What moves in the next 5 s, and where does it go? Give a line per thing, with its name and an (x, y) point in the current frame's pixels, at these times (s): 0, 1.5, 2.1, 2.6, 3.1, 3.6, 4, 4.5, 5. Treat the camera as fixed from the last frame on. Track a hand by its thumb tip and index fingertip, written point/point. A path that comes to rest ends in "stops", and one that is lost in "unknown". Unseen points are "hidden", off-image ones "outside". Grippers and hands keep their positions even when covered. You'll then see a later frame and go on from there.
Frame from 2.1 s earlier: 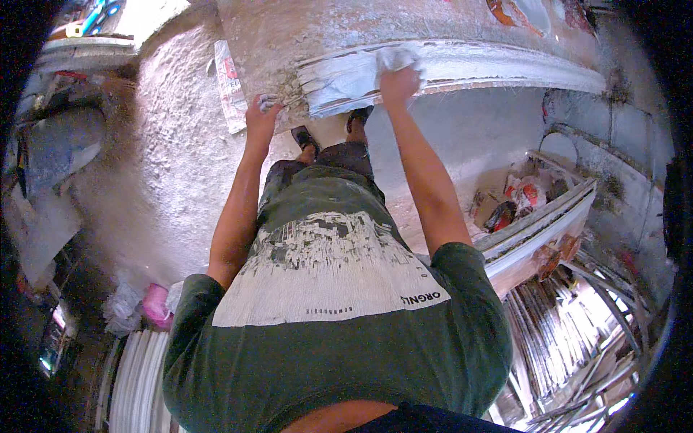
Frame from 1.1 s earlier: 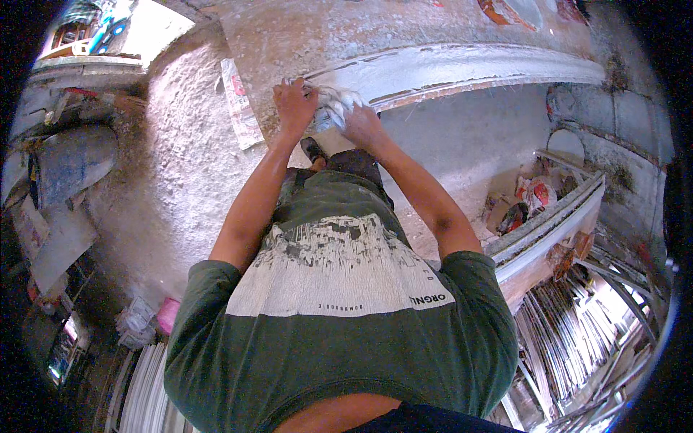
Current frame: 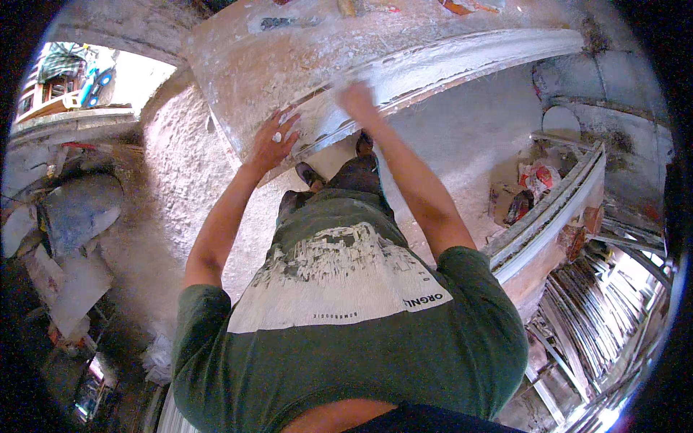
left hand: (297, 135)/(297, 117) (306, 153)/(312, 126) (375, 99)/(383, 70) (468, 70)/(468, 53) (342, 131)/(352, 104) (296, 140)/(300, 115) (296, 142)/(307, 126) (290, 152)/(304, 139) (302, 157)/(314, 140)
right hand: (337, 96)/(345, 97) (334, 109)/(345, 104) (412, 57)/(420, 65) (469, 55)/(474, 59) (368, 98)/(381, 92) (347, 108)/(362, 99) (320, 145)/(327, 124) (292, 167)/(302, 161) (378, 108)/(382, 107)

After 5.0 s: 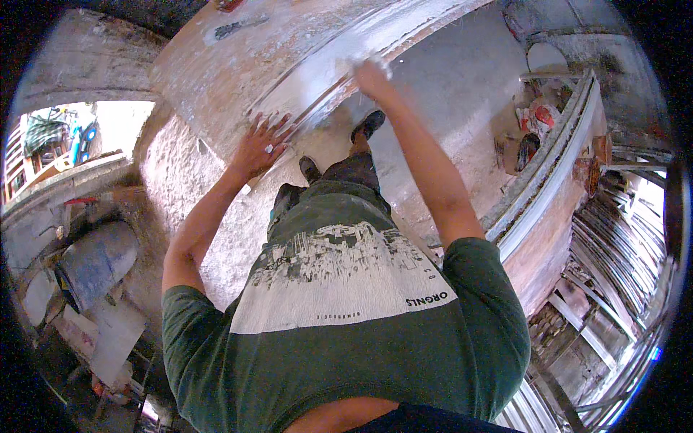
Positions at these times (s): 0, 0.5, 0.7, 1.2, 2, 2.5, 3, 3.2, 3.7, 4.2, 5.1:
left hand: (285, 145)/(293, 126) (388, 61)/(396, 45) (369, 60)/(372, 42) (418, 28)/(426, 19) (294, 127)/(297, 104) (331, 99)/(341, 83) (429, 22)/(434, 15) (447, 8)/(449, 1) (460, 9)/(456, 4) (423, 22)/(423, 9) (288, 117)/(268, 102)
right hand: (350, 80)/(355, 79) (414, 33)/(414, 34) (399, 38)/(398, 43) (433, 17)/(433, 19) (300, 119)/(311, 85) (351, 64)/(369, 69) (430, 14)/(431, 19) outside (458, 6)/(459, 9) (429, 16)/(436, 14) (319, 116)/(306, 85)

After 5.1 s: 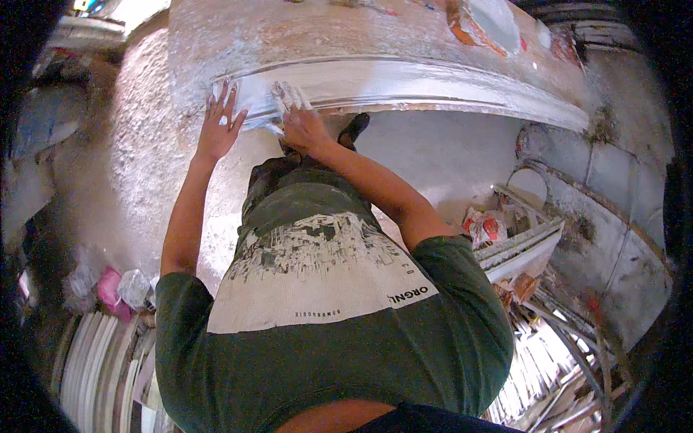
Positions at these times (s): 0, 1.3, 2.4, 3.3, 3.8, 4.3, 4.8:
left hand: (243, 113)/(236, 89) (385, 92)/(398, 73) (513, 107)/(517, 94) (435, 97)/(443, 79) (485, 98)/(491, 82) (540, 110)/(543, 98) (504, 110)/(511, 101)
right hand: (270, 128)/(279, 93) (494, 88)/(491, 91) (516, 95)/(516, 99) (453, 94)/(454, 90) (503, 89)/(502, 92) (530, 107)/(531, 108) (512, 104)/(518, 104)

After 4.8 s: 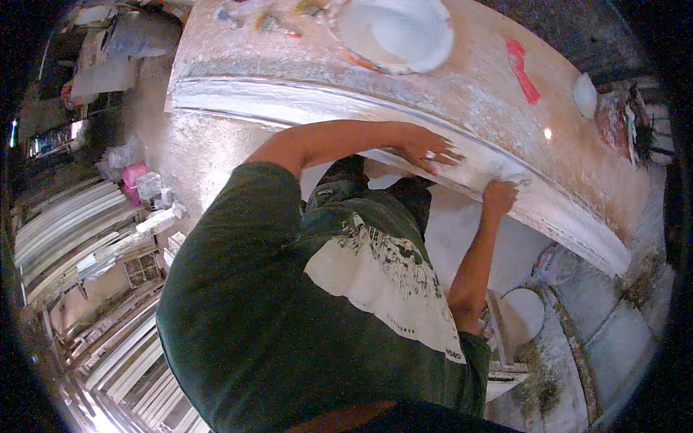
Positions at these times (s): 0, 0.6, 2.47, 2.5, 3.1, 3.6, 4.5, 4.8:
left hand: (435, 174)/(459, 165) (304, 131)/(321, 121) (442, 168)/(459, 166) (453, 172)/(469, 171) (485, 188)/(501, 188) (433, 156)/(456, 150) (322, 119)/(343, 101) (376, 131)/(402, 114)
right hand: (495, 181)/(508, 186) (386, 145)/(413, 136) (469, 167)/(471, 174) (480, 171)/(481, 177) (498, 186)/(499, 189) (472, 169)/(484, 174) (368, 130)/(385, 127) (451, 131)/(463, 140)

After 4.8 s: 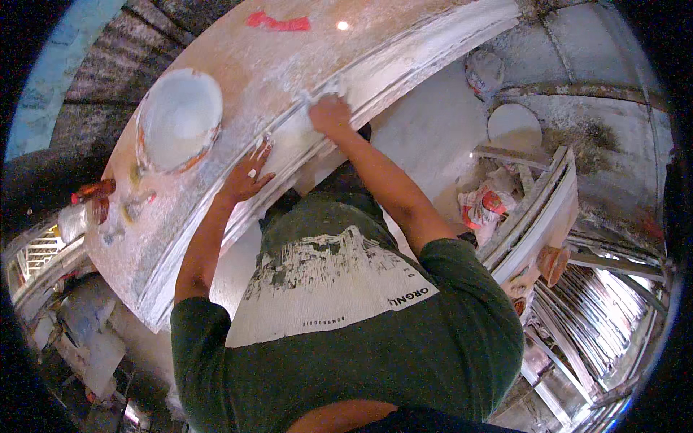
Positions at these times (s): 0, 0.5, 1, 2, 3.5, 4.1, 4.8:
left hand: (270, 176)/(269, 145) (370, 93)/(368, 69) (400, 85)/(404, 68) (413, 75)/(418, 65) (434, 65)/(439, 53) (467, 47)/(469, 40) (491, 33)/(491, 27)
right hand: (309, 112)/(324, 105) (448, 41)/(450, 41) (426, 67)/(429, 66) (416, 72)/(419, 72) (447, 49)/(451, 47) (464, 40)/(463, 41) (487, 30)/(489, 32)

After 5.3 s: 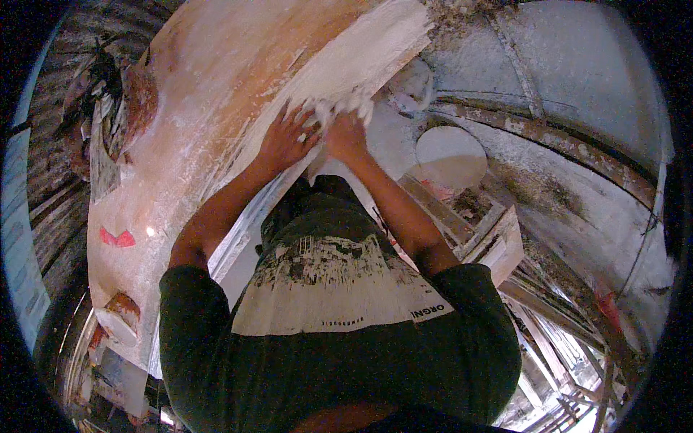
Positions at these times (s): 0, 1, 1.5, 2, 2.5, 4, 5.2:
left hand: (316, 137)/(317, 123) (408, 46)/(411, 31) (414, 44)/(421, 33) (320, 127)/(322, 100) (238, 228)/(234, 206) (226, 249)/(219, 228) (227, 220)/(217, 192)
right hand: (326, 115)/(339, 106) (426, 19)/(426, 22) (408, 48)/(408, 48) (346, 78)/(357, 69) (286, 166)/(294, 146) (317, 108)/(325, 97) (265, 138)/(274, 127)

